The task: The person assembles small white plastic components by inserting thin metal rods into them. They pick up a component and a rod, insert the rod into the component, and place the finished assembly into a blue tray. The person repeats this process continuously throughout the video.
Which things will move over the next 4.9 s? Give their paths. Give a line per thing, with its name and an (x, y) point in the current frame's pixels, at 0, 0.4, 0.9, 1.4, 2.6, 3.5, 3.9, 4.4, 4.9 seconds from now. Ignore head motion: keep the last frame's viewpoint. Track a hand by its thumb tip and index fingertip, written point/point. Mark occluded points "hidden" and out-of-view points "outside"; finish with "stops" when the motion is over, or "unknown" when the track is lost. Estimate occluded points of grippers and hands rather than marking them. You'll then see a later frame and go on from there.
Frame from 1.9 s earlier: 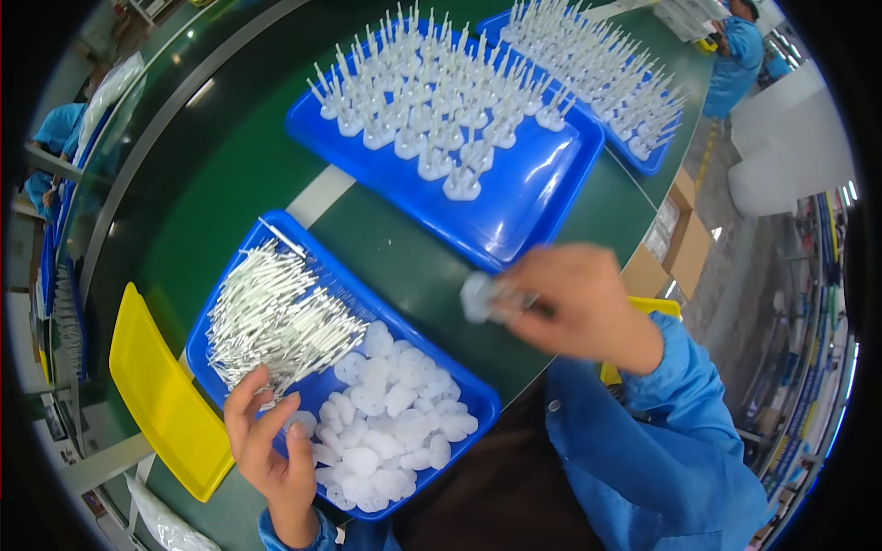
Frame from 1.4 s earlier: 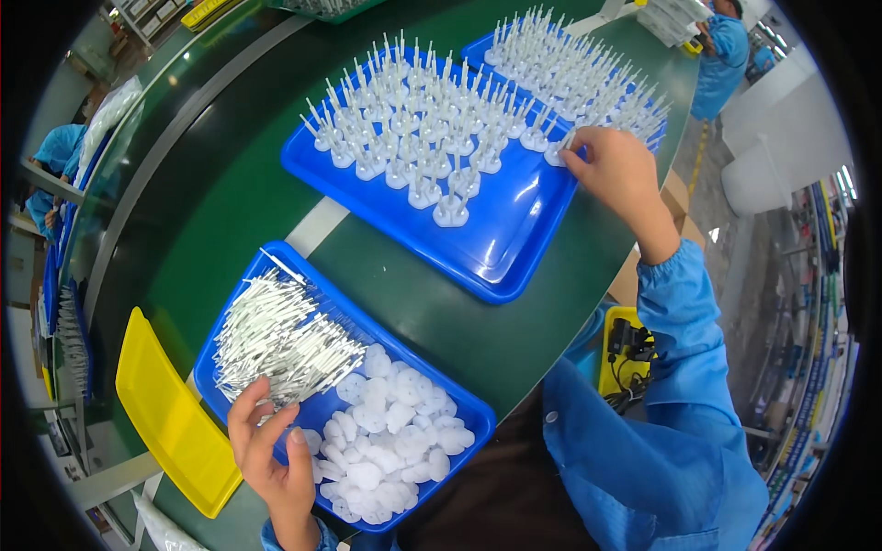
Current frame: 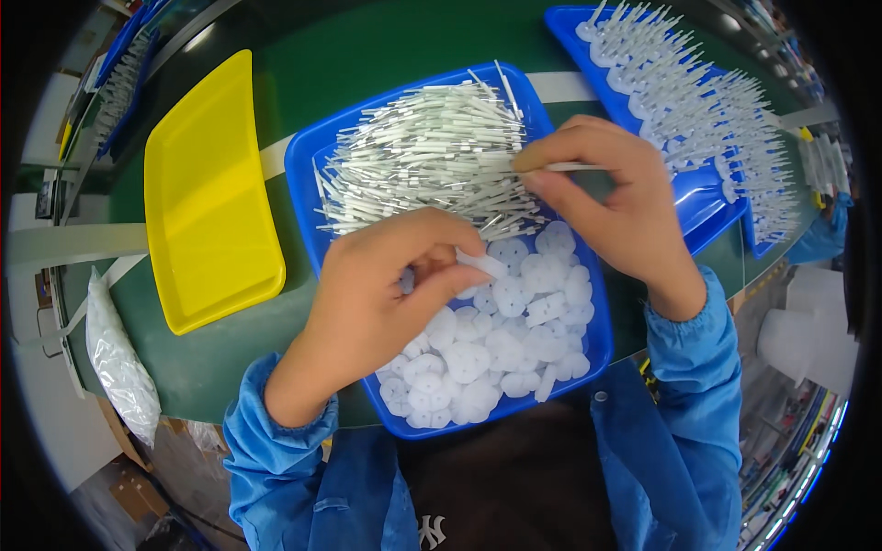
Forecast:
white plastic disc: (481, 263) (423, 382) (389, 284) (464, 346) (470, 353) (492, 381) (507, 407) (434, 380) (421, 345)
thin white metal-tipped rod: (565, 167) (556, 346) (567, 270) (502, 361) (494, 345) hidden hidden (470, 431) (456, 399)
left hand: (471, 284)/(467, 258) (433, 388)/(395, 388) (399, 298)/(371, 256) (470, 365)/(463, 315) (453, 370)/(472, 328) (496, 397)/(491, 350) (516, 421)/(519, 380) (436, 389)/(436, 347) (426, 357)/(427, 316)
right hand: (526, 190)/(525, 173) (560, 352)/(573, 337) (569, 285)/(571, 266) (504, 370)/(509, 351) (491, 357)/(508, 338) (529, 394)/(511, 383) (548, 376)/(530, 368) (461, 202)/(458, 198) (519, 229)/(528, 220)

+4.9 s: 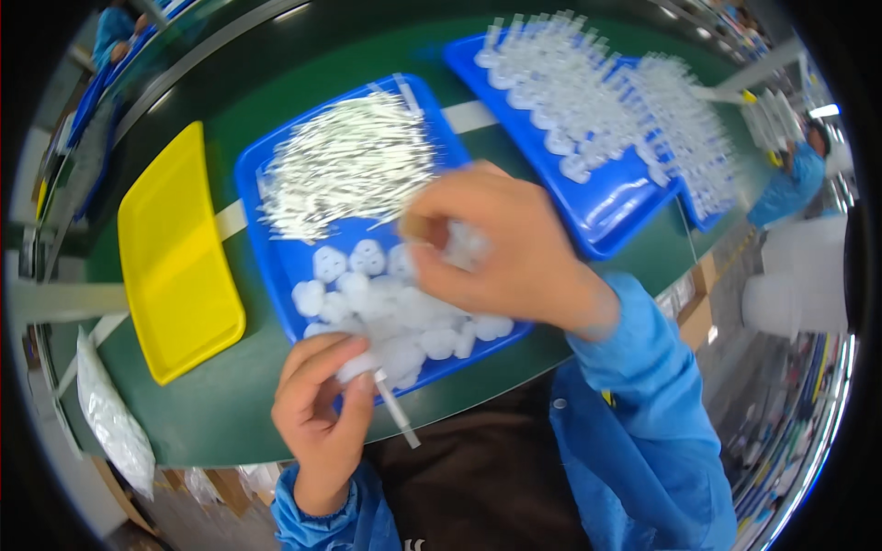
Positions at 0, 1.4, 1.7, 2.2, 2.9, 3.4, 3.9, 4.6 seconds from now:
white plastic disc: (358, 366) (399, 360) (410, 365) (413, 369) (438, 385) (441, 392) (447, 397) (412, 383)
thin white metal-tipped rod: (397, 410) (426, 386) (440, 403) (445, 394) hidden hidden hidden (417, 437)
thin white metal-tipped rod: (405, 226) (440, 367) (453, 370) (432, 360) hidden hidden hidden (440, 428)
left hand: (367, 377)/(358, 340) (397, 369)/(398, 340) (405, 376)/(410, 340) (407, 386)/(410, 344) (444, 407)/(430, 351) (445, 414)/(432, 358) (447, 419)/(444, 360) (395, 405)/(401, 355)
right hand: (421, 254)/(424, 244) (450, 385)/(435, 365) (437, 377)/(446, 364) (435, 372)/(442, 361) (473, 395)/(448, 381) (482, 398)/(454, 387) (489, 392)/(454, 382) (390, 217)/(390, 216)

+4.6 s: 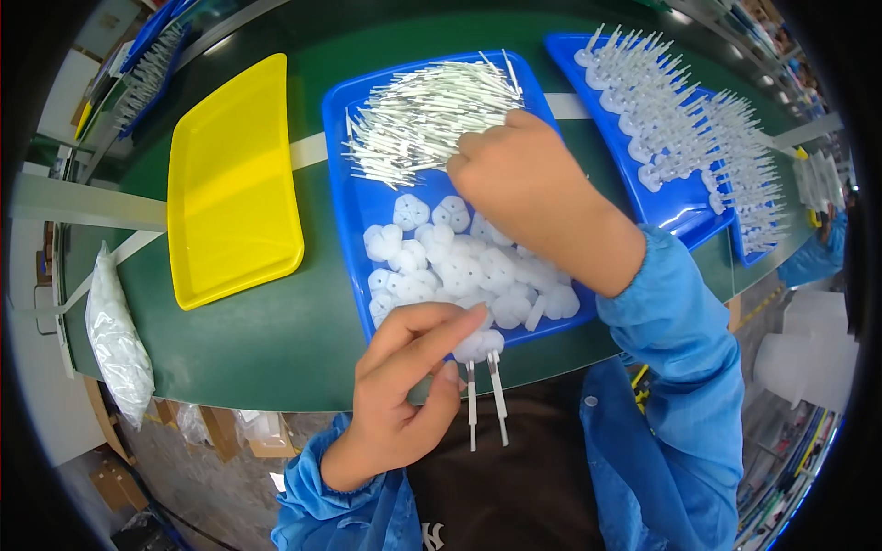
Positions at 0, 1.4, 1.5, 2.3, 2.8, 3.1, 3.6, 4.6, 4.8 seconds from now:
white plastic disc: (478, 346) (454, 317) (454, 316) (448, 311) (445, 311) (445, 323) (457, 344) (449, 322) (454, 318)
thin white metal-tipped rod: (471, 404) (487, 353) (495, 350) (481, 354) (478, 355) (438, 384) (439, 402) (487, 350) (487, 355)
thin white metal-tipped rod: (498, 397) (480, 364) (489, 358) (474, 361) (472, 360) (456, 384) (457, 402) (479, 362) (481, 364)
thin white metal-tipped rod: hidden (510, 329) (507, 328) (499, 330) (485, 337) (508, 335) (489, 323) (507, 332) (502, 330)
left hand: (450, 368)/(478, 313) (440, 337)/(452, 291) (440, 337)/(451, 290) (439, 335)/(453, 285) (433, 334)/(453, 283) (434, 340)/(444, 291) (443, 359)/(468, 315) (435, 338)/(457, 290) (439, 338)/(462, 289)
right hand: (475, 181)/(475, 180) (519, 340)/(508, 318) (517, 344)/(506, 320) (507, 345)/(505, 323) (501, 353)/(501, 329) (517, 347)/(511, 326) (499, 340)/(494, 322) (500, 343)/(505, 323) (490, 340)/(498, 321)

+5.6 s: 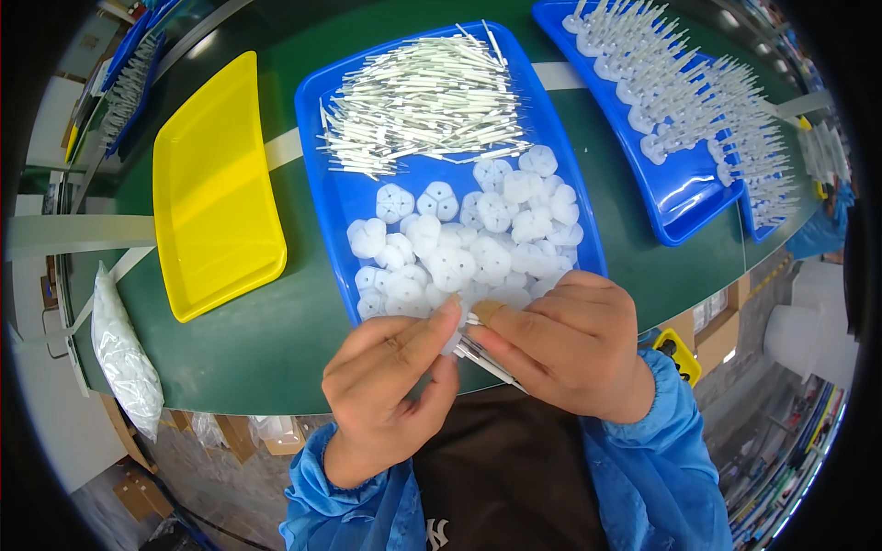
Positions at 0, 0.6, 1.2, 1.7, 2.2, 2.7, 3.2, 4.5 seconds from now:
white plastic disc: (453, 331) (472, 344) (490, 348) (564, 389) (571, 344) (572, 343) (716, 186) hidden
thin white metal-tipped rod: (491, 358) hidden hidden (562, 335) hidden hidden hidden hidden
thin white metal-tipped rod: (489, 366) hidden hidden (542, 340) hidden hidden hidden hidden
thin white metal-tipped rod: (474, 320) hidden hidden (568, 339) hidden hidden hidden hidden
left hand: (432, 358)/(452, 303) (478, 377)/(470, 303) (485, 376)/(492, 296) (514, 401)/(536, 380) (531, 376)/(561, 331) (545, 348)/(576, 317) (691, 514)/(717, 496) (651, 424)/(699, 410)
right hand: (480, 335)/(487, 310) (524, 361)/(502, 341) (547, 378)/(512, 361) (573, 386)/(580, 364) (580, 358)/(590, 342) (588, 356)/(598, 347) (716, 178)/(718, 180) (672, 192)/(665, 177)

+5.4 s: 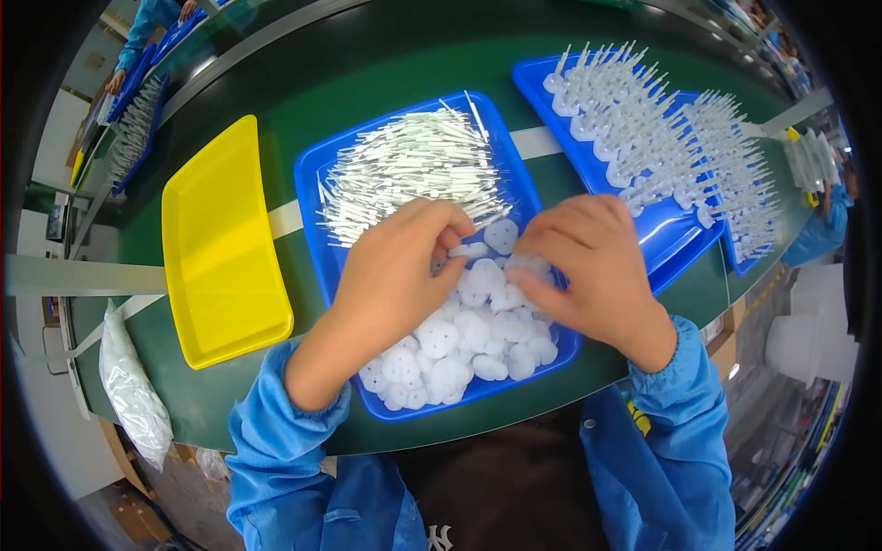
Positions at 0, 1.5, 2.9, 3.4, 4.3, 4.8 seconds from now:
white plastic disc: (469, 251) (395, 271) (400, 228) (406, 232) (421, 245) (427, 250)
thin white metal-tipped rod: hidden hidden (448, 253) (434, 238) (434, 237) hidden
left hand: (453, 259)/(463, 229) (395, 286)/(391, 248) (405, 247)/(399, 201) (407, 248)/(407, 208) (421, 270)/(421, 218) (440, 275)/(418, 220)
right hand: (519, 274)/(531, 252) (476, 278)/(489, 260) (449, 263)/(438, 240) (443, 255)/(443, 237) (438, 250)/(443, 237) (468, 270)/(438, 238)

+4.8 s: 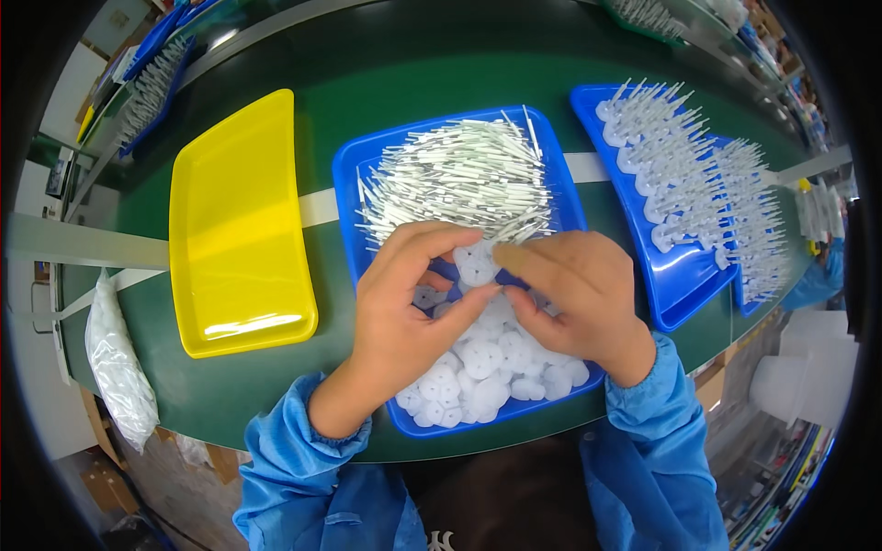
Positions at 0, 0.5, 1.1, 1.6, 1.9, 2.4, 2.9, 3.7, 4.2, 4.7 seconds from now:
white plastic disc: (477, 263) (486, 270) (459, 246) (461, 247) (454, 241) (452, 238) (473, 256) (477, 268) (480, 274) (485, 277)
thin white metal-tipped rod: hidden hidden (472, 290) (482, 290) (485, 289) (484, 276) (494, 299) hidden hidden hidden
left hand: (485, 289)/(474, 232) (490, 298)/(492, 239) (456, 269)/(458, 233) (455, 265)/(463, 226) (451, 261)/(457, 217) (450, 261)/(455, 218) (461, 279)/(476, 236) (486, 294)/(480, 235) (478, 302)/(488, 238) (479, 302)/(500, 244)
right hand: (514, 288)/(498, 254) (525, 295)/(502, 263) (530, 249)/(516, 240) (513, 268)/(513, 248) (514, 280)/(505, 257) (519, 268)/(508, 244) (492, 286)/(499, 275) (499, 283)/(504, 262) (521, 297)/(502, 261) (557, 304)/(553, 292)

